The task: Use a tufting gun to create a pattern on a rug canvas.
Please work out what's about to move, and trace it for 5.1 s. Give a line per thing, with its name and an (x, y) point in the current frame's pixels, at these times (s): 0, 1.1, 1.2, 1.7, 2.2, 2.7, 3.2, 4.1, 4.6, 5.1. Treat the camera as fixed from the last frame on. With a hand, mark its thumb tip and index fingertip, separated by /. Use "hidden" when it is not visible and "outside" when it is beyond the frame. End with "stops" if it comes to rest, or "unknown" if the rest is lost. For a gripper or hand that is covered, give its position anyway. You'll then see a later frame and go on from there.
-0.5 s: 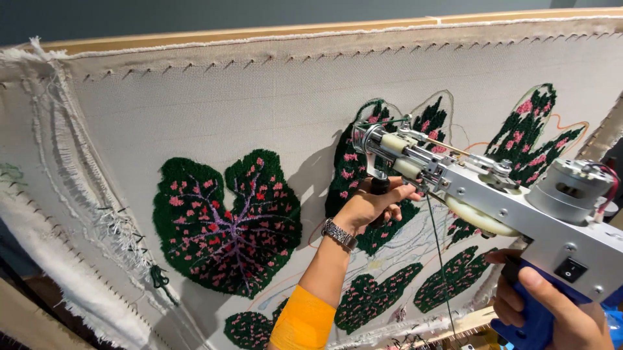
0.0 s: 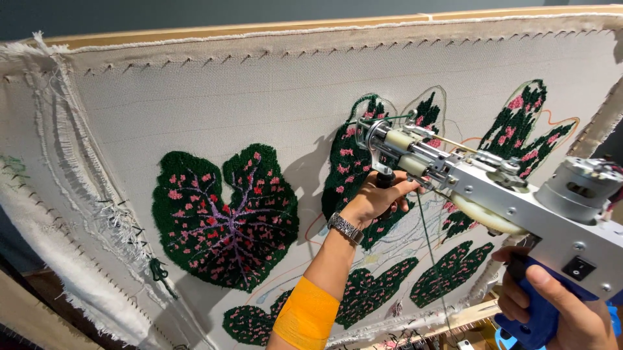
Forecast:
silver and blue tufting gun: (521, 214) (501, 192) (488, 188) (468, 182) (479, 177) (503, 183) (553, 200) (361, 210) (322, 238) (111, 310)
dark green yarn strand: (431, 255) (422, 258) (421, 254) (420, 245) (412, 238) (404, 231) (416, 256) (339, 315) (312, 296) outside
left hand: (417, 184)/(421, 192) (408, 179)/(413, 186) (398, 172)/(403, 178) (390, 161)/(390, 169) (394, 151)/(396, 153) (398, 168)/(401, 171) (422, 178)/(430, 180) (296, 246)/(300, 245) (266, 272)/(271, 279) outside
right hand: (534, 273)/(511, 251) (507, 242)/(485, 243) (488, 240)/(472, 238) (463, 229)/(453, 231) (474, 218)/(468, 215) (506, 233)/(479, 231) (578, 262)/(523, 255) (375, 339)/(375, 330) (351, 333)/(361, 338) (551, 345)/(544, 347)

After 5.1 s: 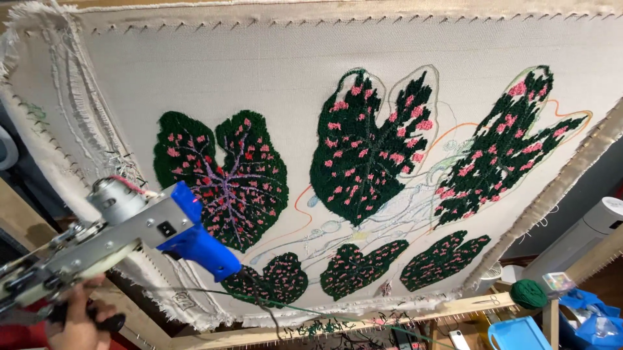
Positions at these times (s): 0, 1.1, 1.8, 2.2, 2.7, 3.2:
silver and blue tufting gun: (122, 235) (218, 255) (259, 255) (270, 242) (359, 190) (428, 192)
dark green yarn strand: (263, 303) hidden hidden hidden hidden (305, 278)
left hand: (84, 282)/(90, 279) (156, 293)/(155, 290) (196, 283)/(194, 278) (210, 268)/(209, 266) (277, 204)/(276, 204) (333, 187)/(341, 192)
right hand: (533, 332)/(527, 334) (349, 167)/(345, 161) (335, 103)/(339, 98) (339, 116)/(344, 110) (408, 169)/(392, 175) (448, 229)/(423, 232)

